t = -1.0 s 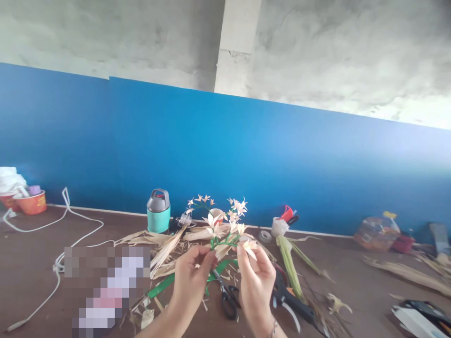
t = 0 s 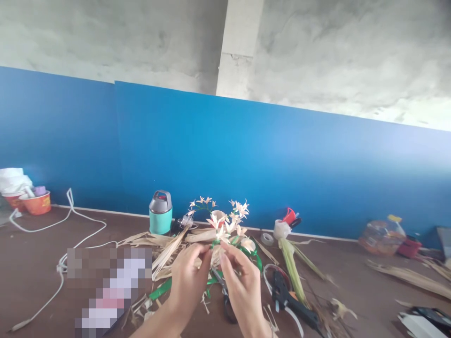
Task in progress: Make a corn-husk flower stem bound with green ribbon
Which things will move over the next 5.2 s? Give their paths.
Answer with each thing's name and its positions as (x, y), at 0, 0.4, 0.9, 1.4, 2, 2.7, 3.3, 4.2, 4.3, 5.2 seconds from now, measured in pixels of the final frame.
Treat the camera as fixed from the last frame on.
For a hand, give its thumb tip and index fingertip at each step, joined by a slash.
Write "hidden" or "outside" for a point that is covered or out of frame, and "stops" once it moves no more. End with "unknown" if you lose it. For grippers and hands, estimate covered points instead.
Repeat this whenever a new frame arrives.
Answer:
corn-husk flower sprig with green stem: (225, 236) (226, 244) (228, 249) (221, 237) (226, 249) (222, 242) (221, 234) (215, 228) (216, 228) (223, 236)
left hand: (209, 251)/(210, 254) (210, 255)/(214, 259) (209, 256)/(210, 271) (199, 245)/(205, 246) (212, 259)/(214, 272) (218, 257)/(212, 267) (219, 251)/(213, 263) (214, 245)/(211, 255) (214, 245)/(210, 256) (216, 254)/(214, 264)
right hand: (221, 256)/(218, 250) (223, 261)/(219, 254) (222, 269)/(212, 241) (238, 248)/(234, 241) (241, 260)/(232, 262) (244, 255)/(232, 231) (241, 241)/(237, 244) (244, 242)/(242, 228) (244, 243)/(237, 230) (242, 243)/(235, 247)

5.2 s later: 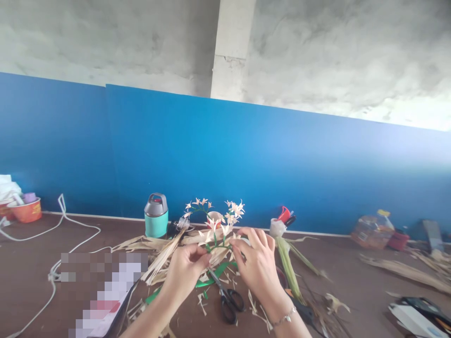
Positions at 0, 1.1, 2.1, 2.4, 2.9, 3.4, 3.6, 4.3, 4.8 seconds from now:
corn-husk flower sprig with green stem: (218, 237) (213, 232) (221, 244) (206, 223) (207, 226) (205, 225) (207, 227) stops
left hand: (212, 254)/(210, 265) (202, 250)/(205, 253) (217, 258)/(210, 270) (204, 243)/(200, 249) (205, 245)/(203, 252) (209, 248)/(207, 256) (210, 246)/(206, 255) (214, 250)/(212, 257) (212, 247)/(212, 247)
right hand: (238, 243)/(231, 247) (249, 240)/(246, 226) (242, 246)/(235, 230) (246, 238)/(243, 228) (205, 271)/(202, 277) (207, 265)/(201, 270) (208, 267)/(199, 270) (213, 262)/(208, 275) (211, 263)/(203, 269)

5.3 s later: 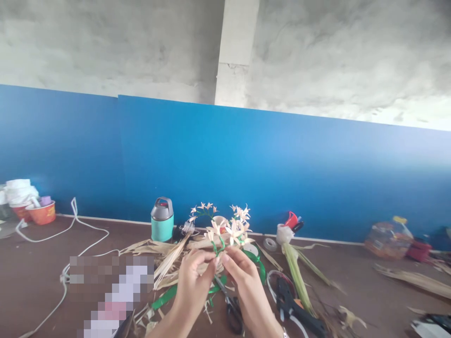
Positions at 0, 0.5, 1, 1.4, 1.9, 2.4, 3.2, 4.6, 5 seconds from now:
corn-husk flower sprig with green stem: (225, 238) (231, 243) (232, 243) (225, 238) (230, 247) (230, 245) hidden (210, 195) (209, 194)
left hand: (218, 258)/(220, 262) (223, 257)/(223, 264) (224, 259)/(220, 267) (223, 256)/(218, 263) (228, 267)/(223, 274) (232, 269)/(231, 264) unknown
right hand: (224, 254)/(221, 251) (223, 256)/(224, 266) (223, 257)/(224, 265) (227, 253)/(225, 254) (239, 252)/(237, 257) (237, 253)/(236, 258) (217, 256)/(215, 257) (217, 204)/(219, 203) (225, 197)/(221, 195)

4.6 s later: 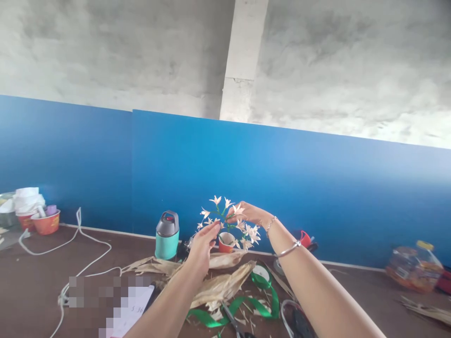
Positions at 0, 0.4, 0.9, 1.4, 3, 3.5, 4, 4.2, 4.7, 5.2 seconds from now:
corn-husk flower sprig with green stem: (220, 213) (218, 210) (217, 224) (215, 229) stops
left hand: (219, 225)/(218, 223) (220, 212)/(216, 215) (220, 224)/(217, 227) (220, 233)/(217, 236) unknown
right hand: (228, 223)/(228, 221) (234, 214)/(230, 211) (266, 241)/(259, 240) (267, 251)/(260, 253) (252, 280)/(247, 279) (253, 295)/(249, 293) (255, 302)/(252, 303) (257, 304)/(255, 304) (258, 319)/(254, 321) (256, 321)/(252, 323)

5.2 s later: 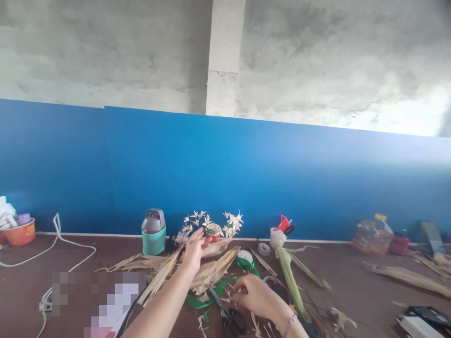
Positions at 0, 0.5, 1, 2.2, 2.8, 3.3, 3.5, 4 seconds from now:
left hand: (205, 242)/(203, 227) (208, 237)/(202, 222) (208, 230)/(202, 215) (211, 247)/(203, 228) (210, 255)/(201, 236) (209, 289)/(214, 266) (205, 287)/(211, 268) (196, 243)/(194, 241)
right hand: (238, 297)/(236, 300) (238, 297)/(235, 296) (237, 296)/(234, 299) (236, 299)/(233, 301) (237, 299)/(233, 300) (235, 313)/(231, 306) (237, 324)/(230, 311) (221, 269)/(216, 275)

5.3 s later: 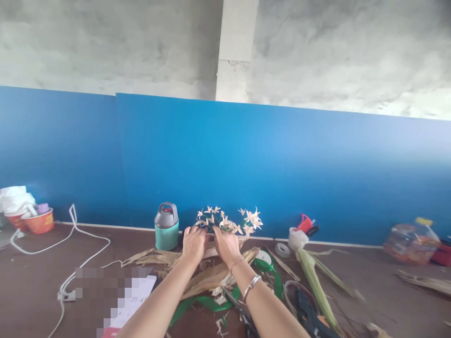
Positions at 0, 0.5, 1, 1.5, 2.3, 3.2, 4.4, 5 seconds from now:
pale green corn husk: (314, 284) (314, 284) (314, 284) (314, 284) (314, 284) (314, 284) (312, 275) (327, 264)
left hand: (208, 234)/(210, 232) (207, 241)/(208, 237) (208, 235)/(212, 235) (207, 235)/(211, 237) (207, 236)/(213, 236) (202, 235)/(206, 231) outside/(261, 326) (237, 315)/(240, 325)
right hand: (219, 235)/(214, 228) (222, 242)/(217, 242) (222, 225)/(218, 230) (216, 227)/(218, 227) unknown

